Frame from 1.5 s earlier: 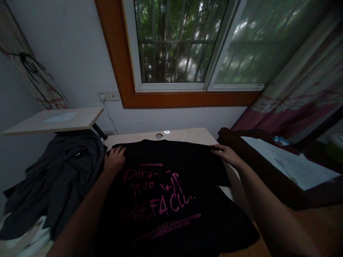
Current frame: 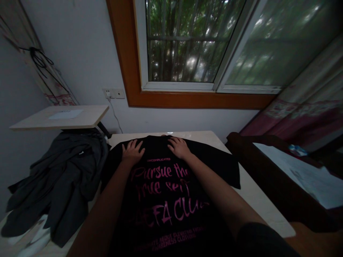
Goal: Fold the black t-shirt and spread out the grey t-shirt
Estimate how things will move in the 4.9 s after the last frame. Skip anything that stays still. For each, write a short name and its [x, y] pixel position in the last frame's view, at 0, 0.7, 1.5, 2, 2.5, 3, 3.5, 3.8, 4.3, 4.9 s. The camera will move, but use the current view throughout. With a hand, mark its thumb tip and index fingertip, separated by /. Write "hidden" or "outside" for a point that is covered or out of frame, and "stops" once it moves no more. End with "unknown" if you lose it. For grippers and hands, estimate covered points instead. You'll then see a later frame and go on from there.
black t-shirt with pink print: [163, 200] [164, 201] [164, 202] [164, 201] [164, 201] [169, 202] [175, 197] stops
left hand: [144, 149]/[143, 141] [146, 154]/[145, 146] [140, 158]/[140, 150] [140, 158]/[140, 150] [140, 159]/[140, 151] [118, 163]/[121, 156] [112, 160]/[113, 150] [105, 146]/[107, 139] [113, 160]/[113, 156] [97, 143]/[96, 137]
right hand: [168, 145]/[168, 140] [177, 151]/[176, 145] [200, 153]/[202, 152] [200, 154]/[201, 154] [200, 154]/[201, 154] [208, 151]/[209, 151] [210, 147]/[211, 146] [202, 151]/[204, 146] [203, 157]/[203, 152] [204, 157]/[203, 152]

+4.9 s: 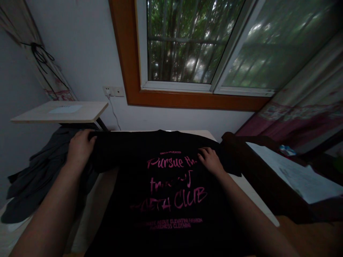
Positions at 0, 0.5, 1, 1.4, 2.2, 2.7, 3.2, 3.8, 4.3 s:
black t-shirt with pink print: [169, 191] [170, 192] [166, 192] [165, 189] [166, 183] [166, 183] [166, 182] [165, 182] [161, 176]
left hand: [96, 137]/[96, 132] [132, 152]/[132, 152] [120, 153]/[122, 151] [120, 148]/[119, 142] [121, 144]/[120, 139] [121, 145]/[121, 140] [124, 158]/[125, 154] [119, 161]/[123, 155] [118, 154]/[121, 148]
right hand: [199, 154]/[198, 150] [199, 154]/[199, 150] [194, 156]/[194, 151] [190, 150]/[192, 144] [189, 144]/[191, 138] [201, 150]/[200, 145] [203, 158]/[202, 153] [203, 157]/[200, 152] [197, 151]/[194, 147]

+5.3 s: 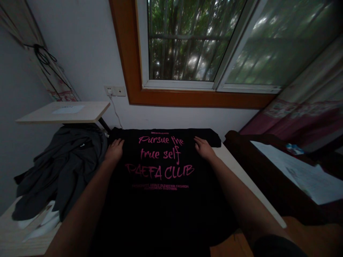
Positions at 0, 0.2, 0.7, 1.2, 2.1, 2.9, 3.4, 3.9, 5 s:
black t-shirt with pink print: [160, 163] [161, 164] [160, 163] [160, 158] [159, 155] [160, 156] [159, 155] [160, 155] [157, 147]
left hand: [120, 148]/[124, 141] [121, 151]/[124, 145] [121, 155]/[122, 149] [123, 149]/[122, 142] [121, 158]/[122, 151] [120, 159]/[122, 152] [120, 159]/[122, 152] [126, 160]/[129, 154] [123, 151]/[127, 144]
right hand: [196, 144]/[193, 139] [199, 148]/[197, 143] [202, 152]/[201, 147] [199, 147]/[198, 142] [205, 163]/[204, 152] unknown

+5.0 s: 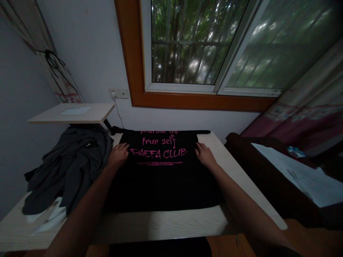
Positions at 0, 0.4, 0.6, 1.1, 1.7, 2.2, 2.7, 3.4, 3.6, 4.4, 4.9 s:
left hand: [126, 151]/[130, 145] [123, 164]/[123, 157] [120, 171]/[117, 161] [109, 179]/[107, 165] [106, 191]/[111, 178] [125, 157]/[125, 152] [124, 148]/[121, 144] [121, 152]/[120, 148] [121, 153]/[119, 149] [121, 160]/[119, 153] [119, 163]/[119, 155]
right hand: [197, 149]/[196, 143] [208, 167]/[207, 157] [215, 182]/[207, 167] [226, 174]/[225, 175] [226, 187]/[228, 188] [201, 151]/[198, 150] [198, 145]/[196, 143] [202, 149]/[202, 146] [203, 149]/[203, 147] [204, 155]/[205, 150] [203, 157]/[205, 152]

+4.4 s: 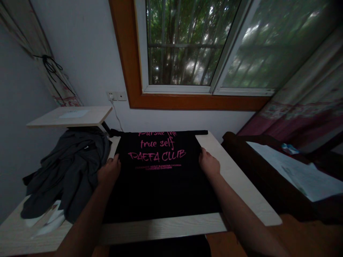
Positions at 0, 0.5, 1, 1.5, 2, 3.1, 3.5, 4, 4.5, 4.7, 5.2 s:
black t-shirt with pink print: [157, 150] [157, 151] [157, 157] [157, 159] [158, 159] [158, 167] [158, 172] [159, 172] [158, 172] [158, 173] [159, 179]
left hand: [119, 162]/[118, 155] [118, 164]/[117, 157] [113, 175]/[115, 164] [115, 172]/[115, 159] [121, 153]/[120, 145] [116, 168]/[117, 159] [115, 171]/[116, 163] [117, 164]/[114, 154] [120, 155]/[119, 151] [118, 158]/[118, 152] [115, 168]/[115, 160]
right hand: [200, 154]/[202, 150] [200, 157]/[202, 152] [204, 164]/[206, 157] [206, 161]/[205, 155] [198, 145]/[197, 143] [201, 156]/[201, 153] [204, 160]/[204, 158] [202, 153]/[203, 147] [200, 149]/[199, 147] [201, 151]/[199, 148] [204, 158]/[199, 150]

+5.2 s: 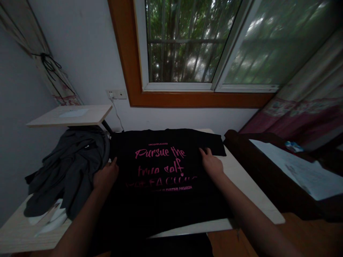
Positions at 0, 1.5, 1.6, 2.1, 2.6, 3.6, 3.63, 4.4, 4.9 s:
black t-shirt with pink print: [160, 177] [161, 187] [161, 187] [162, 187] [161, 188] [162, 188] [162, 188] [162, 189] [162, 191]
left hand: [116, 167]/[116, 159] [141, 148]/[139, 141] [137, 148]/[136, 141] [129, 149]/[127, 143] [127, 150]/[126, 144] [127, 153]/[126, 146] [129, 152]/[128, 145] [133, 143]/[130, 137] [130, 146]/[128, 140]
right hand: [205, 156]/[200, 148] [167, 147]/[169, 140] [174, 145]/[176, 139] [190, 144]/[191, 139] [193, 145]/[192, 140] [190, 146]/[189, 140] [189, 146]/[188, 140] [188, 139]/[188, 134] [196, 138]/[194, 138]

